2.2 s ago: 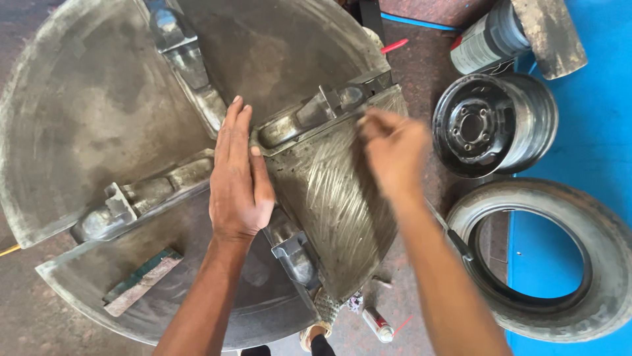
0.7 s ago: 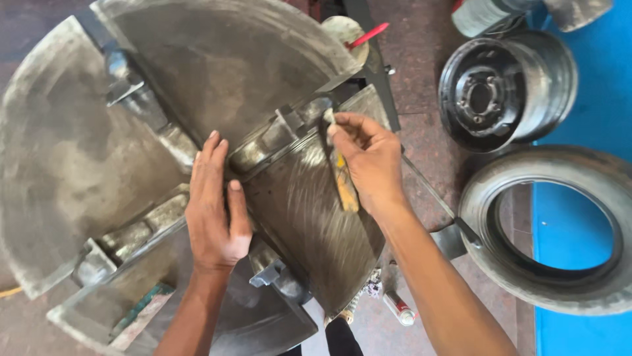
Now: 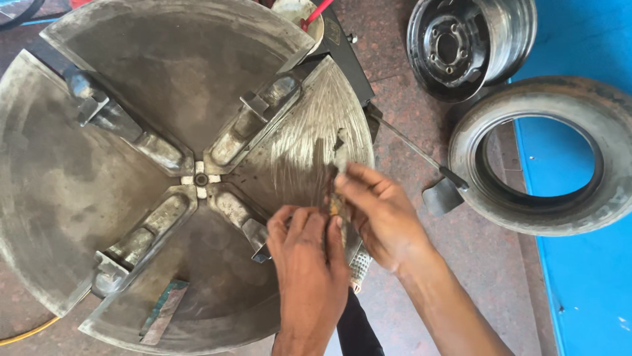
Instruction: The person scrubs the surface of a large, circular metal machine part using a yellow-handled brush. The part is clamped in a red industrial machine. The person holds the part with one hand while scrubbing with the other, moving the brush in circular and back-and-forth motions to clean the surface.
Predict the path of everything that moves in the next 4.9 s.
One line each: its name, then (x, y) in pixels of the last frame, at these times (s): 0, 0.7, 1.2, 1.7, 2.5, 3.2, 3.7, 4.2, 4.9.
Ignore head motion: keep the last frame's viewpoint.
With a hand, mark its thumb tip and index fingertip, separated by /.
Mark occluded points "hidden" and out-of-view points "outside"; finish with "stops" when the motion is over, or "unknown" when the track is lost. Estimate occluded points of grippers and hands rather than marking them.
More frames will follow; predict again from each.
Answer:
yellow-handled metal scraper: (337, 193) (341, 210) (353, 245) (329, 239) (325, 198) (312, 172) (374, 180) (346, 116) (313, 109)
left hand: (336, 224)/(331, 219) (338, 252)/(334, 249) (342, 298)/(340, 293) (328, 287)/(327, 287) (319, 241)/(315, 237) (236, 164)/(211, 133) (226, 156)/(198, 125) (229, 134)/(210, 110) (226, 134)/(216, 111)
right hand: (344, 183)/(337, 170) (344, 185)/(339, 185) (352, 165)/(346, 168) (349, 182)/(362, 182) (317, 218)/(310, 218) (319, 175)/(326, 180) (358, 178)/(362, 187) (343, 123)/(343, 112) (303, 104)/(313, 110)

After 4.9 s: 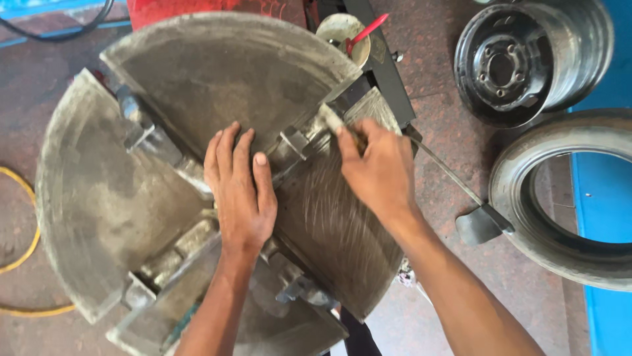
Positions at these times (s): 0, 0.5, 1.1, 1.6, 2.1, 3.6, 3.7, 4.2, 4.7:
yellow-handled metal scraper: (347, 133) (335, 140) (352, 140) (332, 141) (346, 114) (333, 89) (325, 82) (322, 113) (324, 78)
right hand: (336, 129)/(346, 134) (325, 133)/(338, 138) (341, 146)/(339, 155) (329, 141)/(329, 155) (345, 114)/(338, 98) (344, 87)/(319, 88) (343, 83)/(315, 86) (334, 110)/(311, 119) (337, 78)/(321, 71)

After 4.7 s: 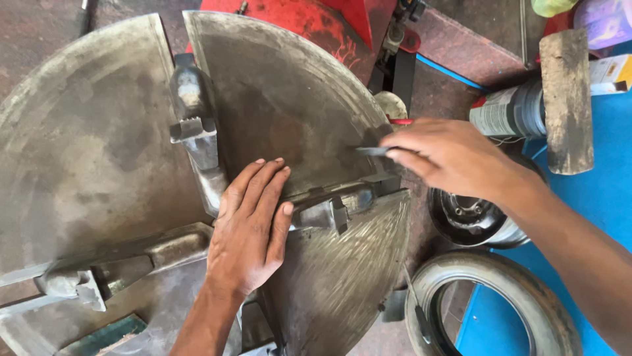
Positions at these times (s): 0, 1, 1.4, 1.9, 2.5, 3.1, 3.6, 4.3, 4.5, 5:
yellow-handled metal scraper: (381, 151) hidden hidden hidden (372, 161) (330, 127) (358, 161) (323, 116) (314, 104) (290, 73)
left hand: (287, 203)/(283, 168) (285, 201)/(277, 166) (285, 205)/(278, 169) (277, 199)/(267, 166) (261, 188)/(216, 151) (257, 190)/(221, 153) (250, 187)/(215, 151) (239, 185)/(210, 149) (237, 187)/(210, 151) (240, 191)/(216, 156)
right hand: (393, 159)/(382, 144) (382, 167)/(374, 157) (382, 131)/(375, 121) (365, 89)/(351, 80) (371, 158)/(367, 153) (350, 135)/(337, 128) (371, 166)/(352, 160) (364, 171)/(340, 167) (308, 162)/(287, 160) (307, 85)/(307, 77)

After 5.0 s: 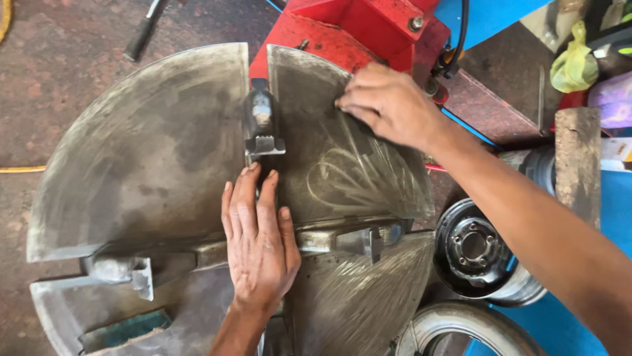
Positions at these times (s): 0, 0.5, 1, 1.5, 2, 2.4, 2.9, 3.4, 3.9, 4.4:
yellow-handled metal scraper: (343, 106) (370, 134) (398, 164) (370, 131) (340, 97) (315, 67) (306, 79) (297, 91) (288, 103) (297, 84)
right hand: (357, 120)/(358, 113) (385, 155)/(380, 147) (400, 163)/(394, 156) (362, 154)/(356, 147) (329, 91)/(335, 86) (322, 92)/(317, 86) (319, 139)/(310, 131) (304, 84)/(301, 80) (296, 113)/(293, 105) (296, 86)/(293, 80)

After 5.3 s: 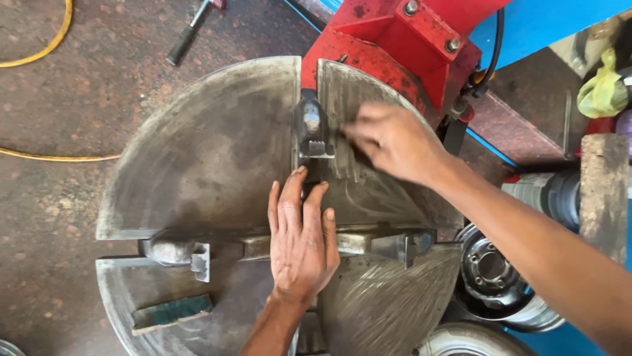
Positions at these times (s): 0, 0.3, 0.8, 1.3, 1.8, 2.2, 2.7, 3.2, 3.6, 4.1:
yellow-handled metal scraper: (346, 133) (349, 154) (357, 206) hidden hidden hidden (368, 198) (457, 233) (458, 297) (375, 349)
left hand: (329, 210)/(322, 181) (331, 210)/(323, 181) (327, 205)/(321, 178) (328, 208)/(321, 180) (328, 210)/(321, 182) (330, 211)/(322, 184) (331, 209)/(323, 180) (393, 259)/(398, 242) (440, 353)/(438, 341) outside
right hand: (359, 141)/(343, 128) (365, 163)/(356, 158) (370, 210)/(367, 207) (382, 180)/(384, 173) (384, 141)/(407, 145) (374, 109)/(371, 103) (390, 208)/(372, 197) (482, 211)/(473, 191) (563, 262)/(541, 243) (382, 298)/(391, 280)

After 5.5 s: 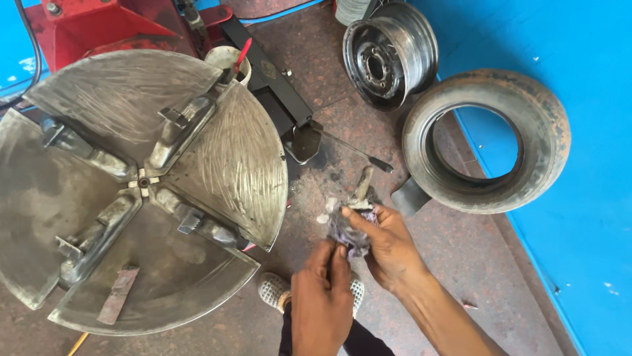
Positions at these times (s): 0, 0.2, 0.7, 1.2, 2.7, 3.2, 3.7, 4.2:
yellow-handled metal scraper: (352, 213) (352, 232) (298, 293) (153, 267) (188, 162) stops
crumpled purple and grey rag: (353, 227) (360, 208) (388, 227) (254, 241) (263, 126) (235, 130) (197, 185) (267, 255)
left hand: (343, 249)/(346, 254) (344, 263)/(348, 276) (282, 333)/(292, 327) (142, 304)/(150, 294) (168, 188)/(164, 180) stops
right hand: (346, 213)/(345, 214) (359, 199)/(358, 202) (386, 226)/(397, 209) (259, 254)/(245, 234) (278, 149)/(283, 138) (230, 155)/(236, 125) (214, 199)/(199, 175) (311, 266)/(273, 271)

